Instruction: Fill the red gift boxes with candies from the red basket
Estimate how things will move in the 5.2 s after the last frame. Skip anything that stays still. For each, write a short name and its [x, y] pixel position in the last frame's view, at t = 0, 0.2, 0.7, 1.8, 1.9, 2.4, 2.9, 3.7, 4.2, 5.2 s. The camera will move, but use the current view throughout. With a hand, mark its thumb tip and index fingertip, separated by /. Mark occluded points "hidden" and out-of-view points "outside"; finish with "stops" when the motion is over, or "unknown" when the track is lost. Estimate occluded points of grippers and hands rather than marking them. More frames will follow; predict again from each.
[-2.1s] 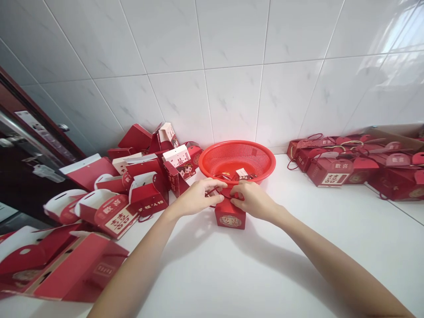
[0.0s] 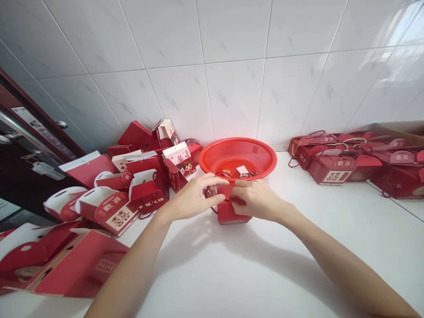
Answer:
red gift box with round gold emblem: [233, 206] [231, 206] [233, 211] [235, 213] [236, 214] [240, 214] hidden [385, 180] hidden [383, 182]
left hand: [225, 196]/[230, 185] [221, 192]/[227, 181] [219, 190]/[225, 176] [232, 199]/[236, 175] [234, 197]/[238, 175] [231, 196]/[238, 168] [230, 183]/[227, 164] [258, 226]/[256, 225] [258, 226]/[256, 224] [244, 226]/[245, 224]
right hand: [239, 200]/[240, 205] [239, 197]/[241, 204] [241, 200]/[241, 205] [233, 192]/[228, 186] [233, 192]/[228, 185] [233, 197]/[228, 181] [284, 155]/[267, 143] [390, 136]/[392, 135] unknown

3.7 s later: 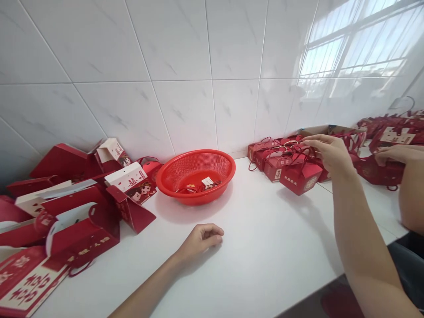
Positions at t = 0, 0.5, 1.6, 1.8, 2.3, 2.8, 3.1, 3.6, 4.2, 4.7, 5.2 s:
red gift box with double-happiness label: outside outside outside outside outside [92, 297] [183, 251] [190, 225] [192, 230] [185, 238] [188, 239]
left hand: [224, 239]/[223, 238] [224, 238]/[223, 237] [209, 243]/[211, 241] [90, 252]/[100, 246] outside [86, 259]/[85, 274] [182, 219]/[191, 223] [174, 208]/[183, 212] [174, 215]/[191, 208] [182, 231]/[181, 212] [191, 243]/[185, 216]

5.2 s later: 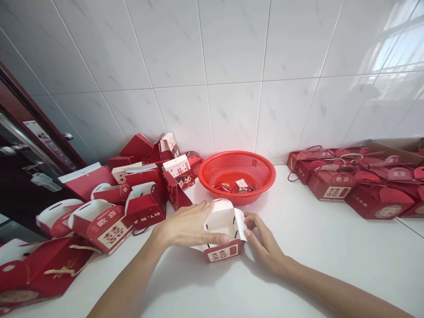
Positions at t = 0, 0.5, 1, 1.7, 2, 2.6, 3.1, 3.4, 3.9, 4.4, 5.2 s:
handful of wrapped candies: hidden hidden hidden hidden hidden [235, 187] [234, 188] [235, 188] [235, 181] [236, 174] [243, 170]
left hand: [230, 240]/[222, 211] [233, 261]/[220, 200] [233, 259]/[218, 200] [233, 258]/[218, 198] [234, 251]/[221, 203] [230, 182]/[231, 176] [228, 205]/[229, 184] [230, 202]/[234, 183] [223, 183]/[233, 171] [224, 175]/[229, 164] [227, 176]/[236, 177]
right hand: [247, 229]/[243, 225] [248, 228]/[242, 225] [248, 229]/[243, 221] [248, 227]/[244, 222] [251, 225]/[246, 220] [240, 176]/[239, 178] [244, 199]/[237, 188] [248, 200]/[238, 194] [242, 180]/[240, 180] [241, 172]/[245, 176] [243, 168]/[247, 170]

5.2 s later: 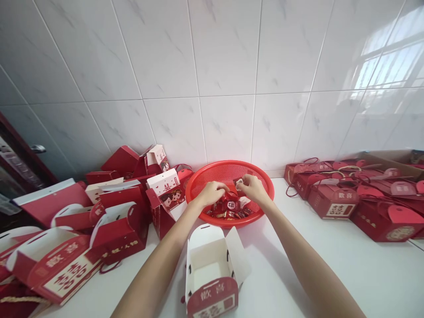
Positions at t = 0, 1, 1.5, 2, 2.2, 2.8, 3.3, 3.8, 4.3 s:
handful of wrapped candies: [238, 185] [237, 190] [237, 194] [237, 189] [240, 183] [244, 181] [247, 180] [246, 179] [244, 179]
left hand: [221, 193]/[231, 193] [219, 206]/[224, 207] [218, 214]/[224, 210] [220, 211]/[223, 209] [220, 205]/[227, 203] [231, 218]/[238, 213] [241, 216]/[239, 216] [237, 199]/[240, 193] [239, 186]/[237, 176]
right hand: [238, 184]/[243, 186] [238, 191]/[239, 194] [236, 197]/[238, 199] [237, 188]/[240, 193] [238, 180]/[242, 187] [241, 177]/[239, 179] [242, 177]/[242, 179] [241, 179]/[245, 178] [240, 186]/[244, 181]

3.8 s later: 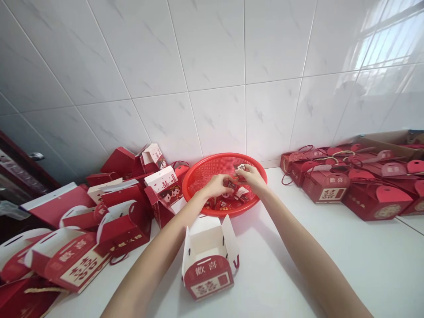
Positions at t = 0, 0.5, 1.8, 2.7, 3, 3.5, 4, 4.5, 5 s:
handful of wrapped candies: [239, 171] [238, 171] [232, 177] stops
left hand: [233, 191]/[236, 185] [233, 179]/[232, 168] [219, 198]/[220, 194] [222, 192]/[218, 189] [221, 185]/[220, 181] [211, 182]/[215, 175] [208, 203]/[208, 199] [223, 193]/[225, 184] [222, 184]/[220, 170]
right hand: [235, 172]/[239, 171] [234, 178]/[238, 173] [228, 183]/[232, 180] [227, 183]/[230, 180] [227, 183]/[229, 180] [226, 183]/[229, 180] [227, 185]/[229, 183] [225, 185]/[230, 180] [227, 184]/[228, 179]

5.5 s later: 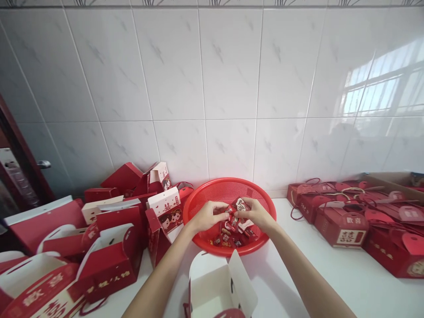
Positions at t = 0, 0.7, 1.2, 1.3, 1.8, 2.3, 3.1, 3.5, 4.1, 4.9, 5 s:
red plastic basket: [229, 216] [229, 216] [229, 216] [229, 216] [229, 214] [228, 214] [228, 213] [229, 213] [228, 213] [230, 202] [231, 203]
handful of wrapped candies: [240, 207] [243, 204] [241, 205] [241, 206] [241, 207] [243, 210] [242, 211] [242, 213] [243, 211] [241, 216] [241, 216]
left hand: [231, 215]/[233, 217] [229, 215]/[233, 210] [233, 220]/[235, 217] [232, 221]/[235, 216] [218, 227]/[222, 234] [220, 249]/[223, 244] [228, 250]/[221, 246] [224, 245]/[227, 244] [232, 217]/[236, 213] [234, 219]/[233, 213] [232, 217]/[231, 211]
right hand: [233, 215]/[236, 211] [234, 210]/[242, 207] [234, 213]/[238, 209] [233, 214]/[237, 209] [235, 212]/[242, 211] [237, 216]/[242, 216] [238, 218]/[241, 218] [237, 218]/[241, 218] [237, 216]/[241, 214] [231, 221]/[239, 221] [231, 221]/[239, 221]

